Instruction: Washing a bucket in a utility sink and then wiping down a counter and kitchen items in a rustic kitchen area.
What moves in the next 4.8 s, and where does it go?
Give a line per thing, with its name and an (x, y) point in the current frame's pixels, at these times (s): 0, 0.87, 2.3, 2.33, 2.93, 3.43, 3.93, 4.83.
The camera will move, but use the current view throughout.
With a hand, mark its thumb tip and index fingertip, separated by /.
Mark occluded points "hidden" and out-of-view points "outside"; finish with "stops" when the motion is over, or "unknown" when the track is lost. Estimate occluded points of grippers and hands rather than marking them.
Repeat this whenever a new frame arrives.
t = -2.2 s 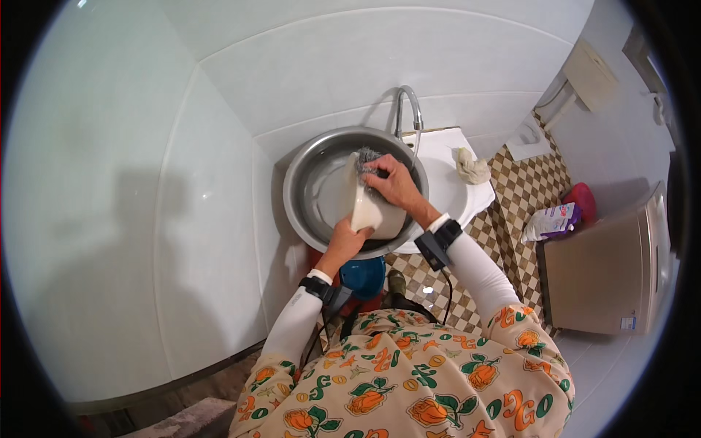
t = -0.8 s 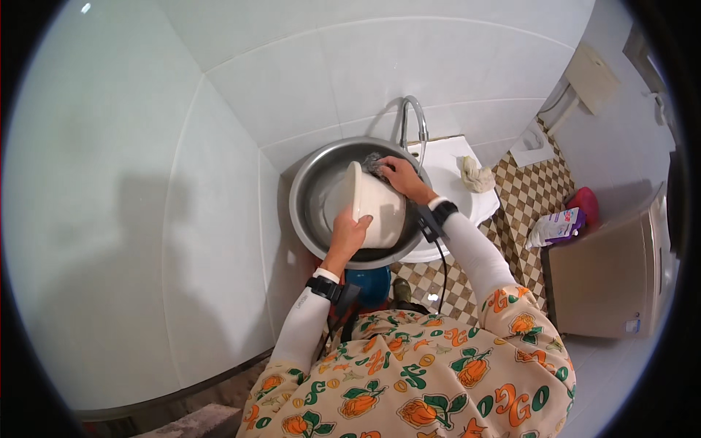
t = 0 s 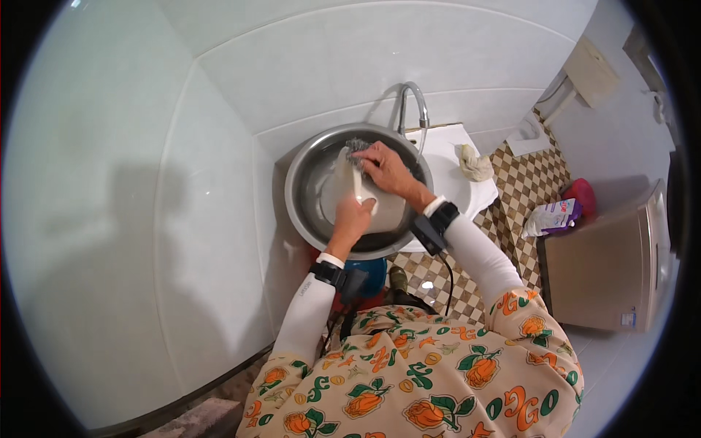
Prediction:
cream plastic bucket: (372, 199) (367, 215) (354, 208) (355, 209) (363, 198) (367, 203) (330, 188) (323, 188)
steel wool scrubber: (358, 151) (386, 168) (380, 162) (381, 163) (369, 161) (376, 164) (367, 192) (370, 172)
left hand: (370, 201)/(366, 193) (366, 194)/(363, 186) (345, 192)/(341, 190) (346, 190)/(342, 188) (342, 214)/(337, 208) (360, 181)/(356, 186) (307, 177)/(305, 178) (290, 181)/(292, 180)
right hand: (361, 165)/(354, 158) (375, 191)/(368, 177) (366, 190)/(358, 175) (365, 194)/(356, 179) (375, 166)/(372, 165) (382, 172)/(375, 167) (368, 194)/(368, 191) (370, 178)/(364, 168)

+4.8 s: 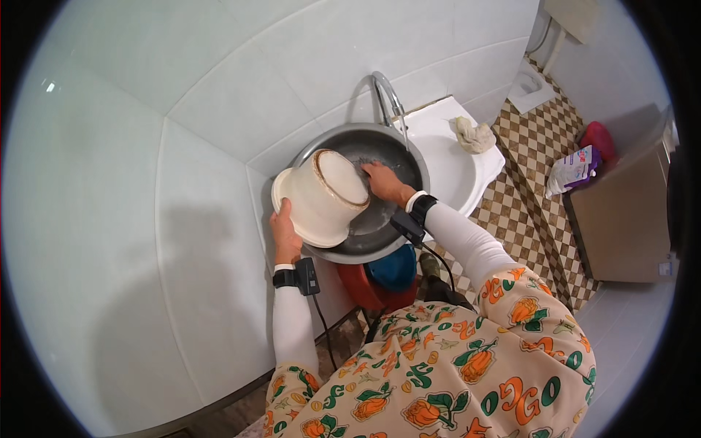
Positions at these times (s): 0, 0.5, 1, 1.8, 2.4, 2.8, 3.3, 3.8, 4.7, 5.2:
cream plastic bucket: (321, 198) (328, 190) (325, 178) (330, 182) (328, 182) (331, 188) (335, 192) (338, 197) (361, 196) (363, 195)
steel wool scrubber: (366, 171) (388, 171) (359, 177) (383, 194) (377, 198) (384, 184) (385, 178) (367, 151) (359, 147) (356, 145)
left hand: (287, 199)/(291, 197) (294, 191)/(298, 187) (296, 176)/(299, 174) (311, 194)/(311, 188) (316, 199)/(317, 194) (312, 204)/(313, 198) (296, 208)/(302, 204) (298, 194)/(301, 195) (342, 186)/(329, 192) (342, 195)/(335, 198)
right hand: (367, 177)/(359, 168) (390, 169)/(388, 162) (352, 202)/(347, 190) (353, 217)/(359, 196) (349, 221)/(351, 191) (374, 205)/(373, 180) (391, 186)/(384, 174) (381, 165)/(366, 149) (361, 163)/(358, 157) (357, 154)/(358, 149)

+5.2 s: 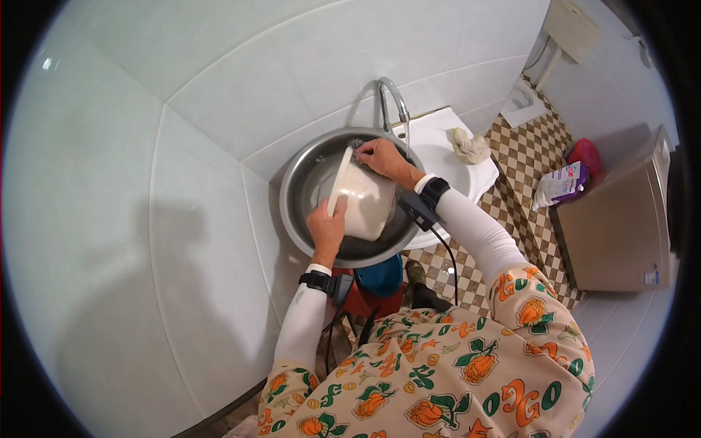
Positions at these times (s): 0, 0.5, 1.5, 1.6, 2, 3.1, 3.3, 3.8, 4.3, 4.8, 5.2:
cream plastic bucket: (363, 198) (358, 215) (363, 206) (365, 205) (360, 196) (357, 206) (357, 216) (360, 204) (361, 213) (352, 207) (348, 202)
steel wool scrubber: (357, 148) (355, 167) (342, 151) (343, 149) (345, 148) (357, 161) (367, 171) (354, 154) (362, 168) (381, 182) (366, 159)
left hand: (341, 197)/(333, 200) (331, 166)/(341, 172) (364, 197)/(349, 185) (365, 197)/(349, 184) (364, 204)/(346, 192) (354, 214)/(339, 195) (358, 201)/(344, 184) (358, 220)/(342, 208) (340, 178)/(342, 188) (331, 204)/(325, 205) (331, 188)/(331, 191)
right hand: (358, 157)/(358, 152) (350, 187)/(348, 178) (340, 171)/(342, 157) (341, 165)/(342, 153) (344, 159)/(346, 152) (356, 171)/(357, 162) (360, 195)/(357, 186) (354, 160)/(354, 161) (366, 187)/(359, 176) (383, 184)/(382, 185) (358, 187)/(353, 178)

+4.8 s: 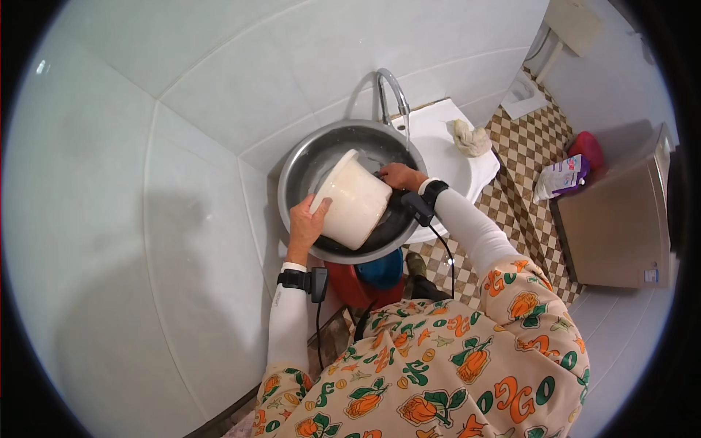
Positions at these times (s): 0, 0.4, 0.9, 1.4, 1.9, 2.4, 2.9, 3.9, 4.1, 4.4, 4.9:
cream plastic bucket: (352, 201) (348, 197) (357, 192) (354, 189) (353, 192) (349, 183) (333, 184) (331, 188) stops
steel wool scrubber: (381, 175) (365, 153) (352, 141) (353, 142) (348, 142) (378, 154) (363, 157) (367, 147) (376, 170) (375, 152) (387, 179)
left hand: (330, 199)/(324, 199) (330, 183)/(330, 185) (328, 176)/(332, 181) (328, 169)/(333, 175) (329, 174)/(337, 178) (335, 144)/(339, 147) (304, 173)/(309, 170) (311, 187)/(305, 180) (310, 186)/(304, 181) (315, 185)/(309, 180) (312, 190)/(308, 180)
right hand: (383, 177)/(382, 178) (357, 182)/(352, 172) (352, 158)/(343, 151) (358, 158)/(346, 153) (349, 158)/(334, 151) (375, 184)/(359, 175) (373, 169)/(365, 157) (367, 166)/(354, 156) (375, 187)/(363, 180) (374, 175)/(364, 162) (393, 182)/(388, 177)

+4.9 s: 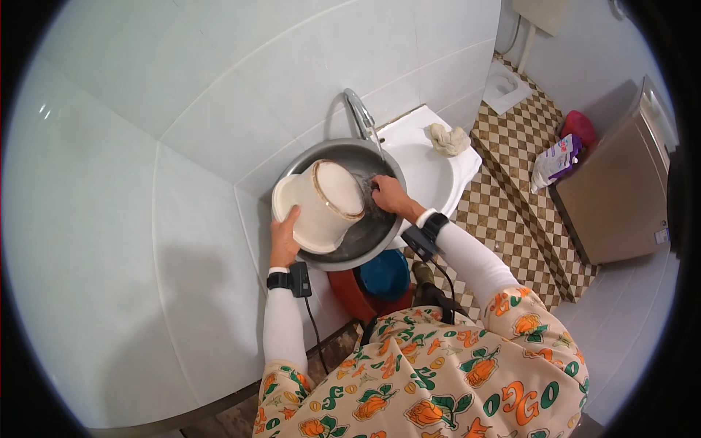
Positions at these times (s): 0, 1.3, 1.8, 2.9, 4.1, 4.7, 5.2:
cream plastic bucket: (320, 206) (313, 202) (311, 192) (319, 192) (319, 191) (309, 204) (329, 195)
steel wool scrubber: (371, 191) (344, 207) (289, 228) (213, 253) (246, 251) (334, 216) (354, 209)
left hand: (300, 208)/(297, 200) (292, 204)/(291, 201) (294, 192)/(292, 189) (299, 186)/(300, 182) (285, 186)/(304, 184) (275, 204)/(282, 201) (295, 188)/(299, 187)
right hand: (376, 193)/(372, 189) (371, 191)/(375, 188) (340, 227)/(333, 220) (325, 184)/(323, 172) (335, 211)/(315, 206) (363, 190)/(361, 190) (393, 153)/(388, 156)

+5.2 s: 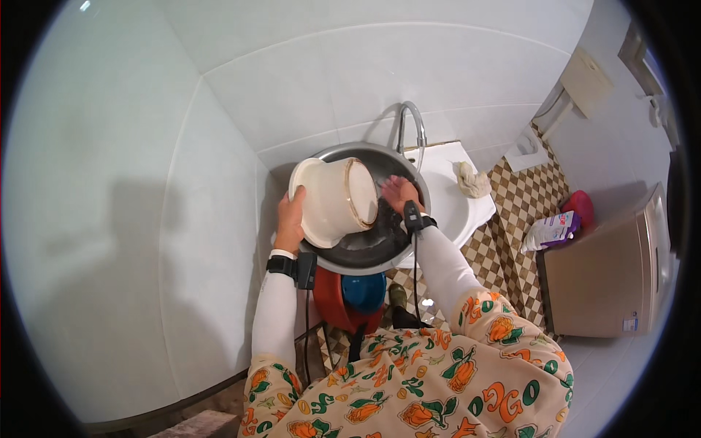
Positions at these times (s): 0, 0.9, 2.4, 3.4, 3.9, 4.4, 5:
cream plastic bucket: (334, 201) (329, 204) (330, 208) (317, 208) (332, 215) (360, 200) (318, 214)
left hand: (302, 186)/(304, 186) (291, 188)/(289, 189) (306, 208)/(299, 194) (286, 189)/(289, 193) (333, 192)/(325, 190) (339, 204)/(344, 205) (293, 210)/(303, 201)
right hand: (399, 177)/(393, 178) (388, 183)/(387, 181) (360, 192)/(360, 180) (348, 169)/(337, 178) (379, 186)/(374, 187) (403, 182)/(401, 182) (351, 210)/(344, 196)

